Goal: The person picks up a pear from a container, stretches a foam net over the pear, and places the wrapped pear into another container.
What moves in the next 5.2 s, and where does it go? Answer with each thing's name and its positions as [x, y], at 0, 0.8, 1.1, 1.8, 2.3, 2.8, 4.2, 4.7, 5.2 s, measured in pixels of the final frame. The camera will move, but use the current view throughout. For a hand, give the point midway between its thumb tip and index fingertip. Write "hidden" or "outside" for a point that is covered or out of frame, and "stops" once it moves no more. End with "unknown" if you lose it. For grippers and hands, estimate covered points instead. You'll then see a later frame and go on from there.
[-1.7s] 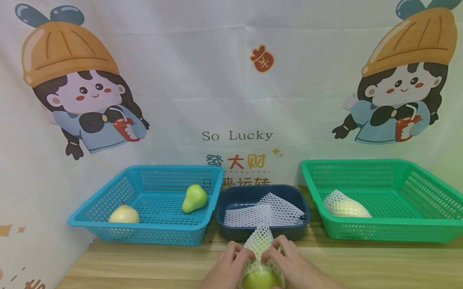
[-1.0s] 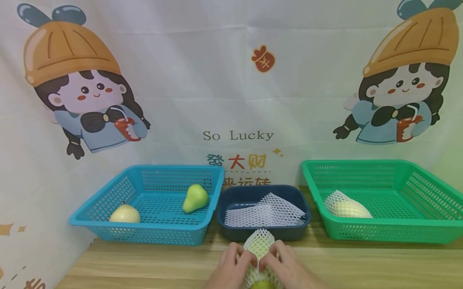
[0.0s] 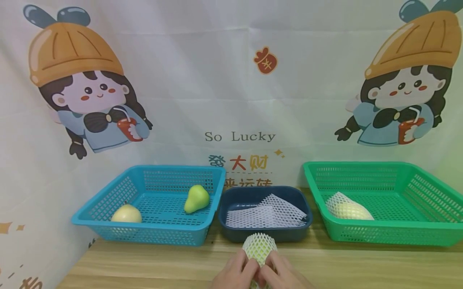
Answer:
large green pear: [260, 262] [263, 265] [266, 264] [275, 265] [262, 257] [260, 254] [278, 242] [300, 221] [346, 188]
white foam net: [260, 259] [263, 264] [266, 264] [275, 265] [262, 257] [260, 255] [278, 244] [300, 223] [346, 187]
left hand: [254, 273] [241, 261] [237, 252] [246, 264] [237, 247] [241, 240] [210, 217] [199, 223] [199, 223]
right hand: [252, 277] [265, 243] [271, 235] [271, 238] [266, 232] [265, 230] [273, 214] [295, 196] [343, 173]

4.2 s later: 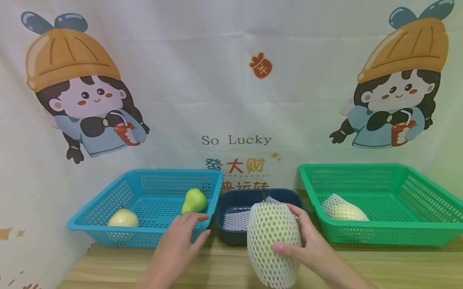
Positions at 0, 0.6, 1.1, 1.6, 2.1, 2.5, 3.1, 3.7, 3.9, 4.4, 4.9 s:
large green pear: [273, 242] [295, 221] [340, 189] [376, 187] [390, 189] [385, 197] [380, 207] [412, 212] stops
white foam net: [273, 244] [295, 223] [340, 188] [376, 186] [389, 189] [384, 197] [378, 207] [412, 212] stops
left hand: [207, 220] [197, 226] stops
right hand: [270, 216] [291, 197] [337, 174] [372, 171] [380, 174] [369, 186] [361, 196] [333, 193] [312, 194] [267, 216] [262, 226]

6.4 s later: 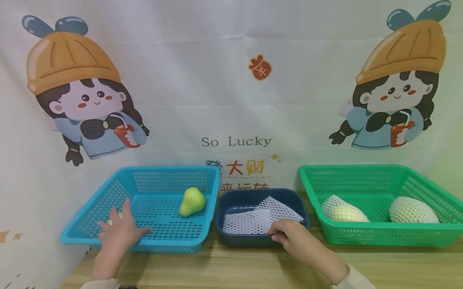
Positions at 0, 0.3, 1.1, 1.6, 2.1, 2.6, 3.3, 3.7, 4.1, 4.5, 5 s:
pale yellow pear: [118, 224] [117, 225] [121, 227] [122, 227] [126, 227] [129, 229] [136, 212] [141, 208] [148, 203] [163, 199] [191, 209]
left hand: [141, 208] [142, 212] [135, 216] [139, 218] [141, 218] [142, 218] [146, 202] [150, 197] [156, 193] [170, 191] [198, 200]

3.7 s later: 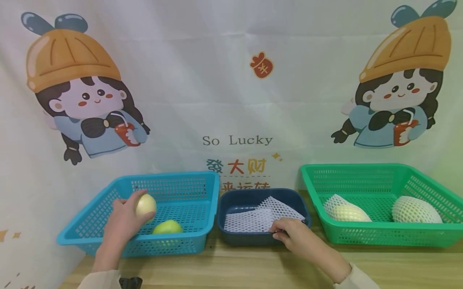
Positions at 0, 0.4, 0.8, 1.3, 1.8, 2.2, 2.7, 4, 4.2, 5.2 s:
pale yellow pear: [143, 207] [149, 202] [164, 199] [192, 209] [218, 229] [232, 244] [246, 277] [254, 282] stops
white foam net: [249, 221] [249, 221] [249, 221] [249, 221] [249, 221] [249, 221] [249, 221] [249, 221] [249, 221] [258, 219]
left hand: [151, 196] [157, 192] [171, 190] [199, 200] [224, 220] [237, 236] [251, 267] [249, 278] stops
right hand: [263, 228] [263, 228] [263, 228] [263, 228] [263, 228] [264, 228] [264, 227] [263, 223] [266, 218] [269, 221]

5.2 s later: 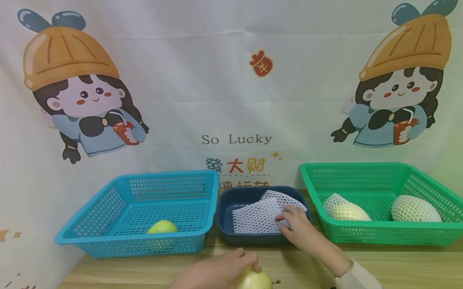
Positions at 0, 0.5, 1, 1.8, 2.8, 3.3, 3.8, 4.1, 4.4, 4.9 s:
pale yellow pear: [254, 283] [254, 282] [253, 282] [253, 281] [249, 282] [242, 278] [241, 275] stops
white foam net: [258, 218] [253, 222] [253, 221] [276, 210] [293, 199] [290, 206] [286, 220] [281, 232] [275, 235] [271, 239]
left hand: [248, 277] [249, 277] [248, 277] [247, 276] [243, 274] [236, 262] [232, 262] stops
right hand: [269, 220] [267, 223] [268, 221] [276, 200] [297, 180] [294, 183] [288, 193] [284, 198] [280, 201] [272, 203]

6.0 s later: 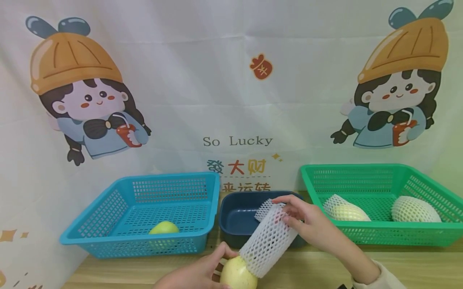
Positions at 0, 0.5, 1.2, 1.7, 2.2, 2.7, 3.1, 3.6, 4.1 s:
pale yellow pear: [239, 275] [241, 275] [242, 274] [241, 275] [241, 275] [244, 275] [246, 275] [248, 274] [252, 275]
white foam net: [269, 241] [267, 246] [264, 255] [267, 247] [266, 248] [266, 242] [266, 235] stops
left hand: [229, 261] [230, 260] [236, 257] [236, 260] [236, 260] [238, 261] [237, 264] [239, 264] [242, 264]
right hand: [268, 206] [264, 211] [255, 222] [275, 205] [266, 214] [250, 250] [239, 257] [242, 261] [241, 263]

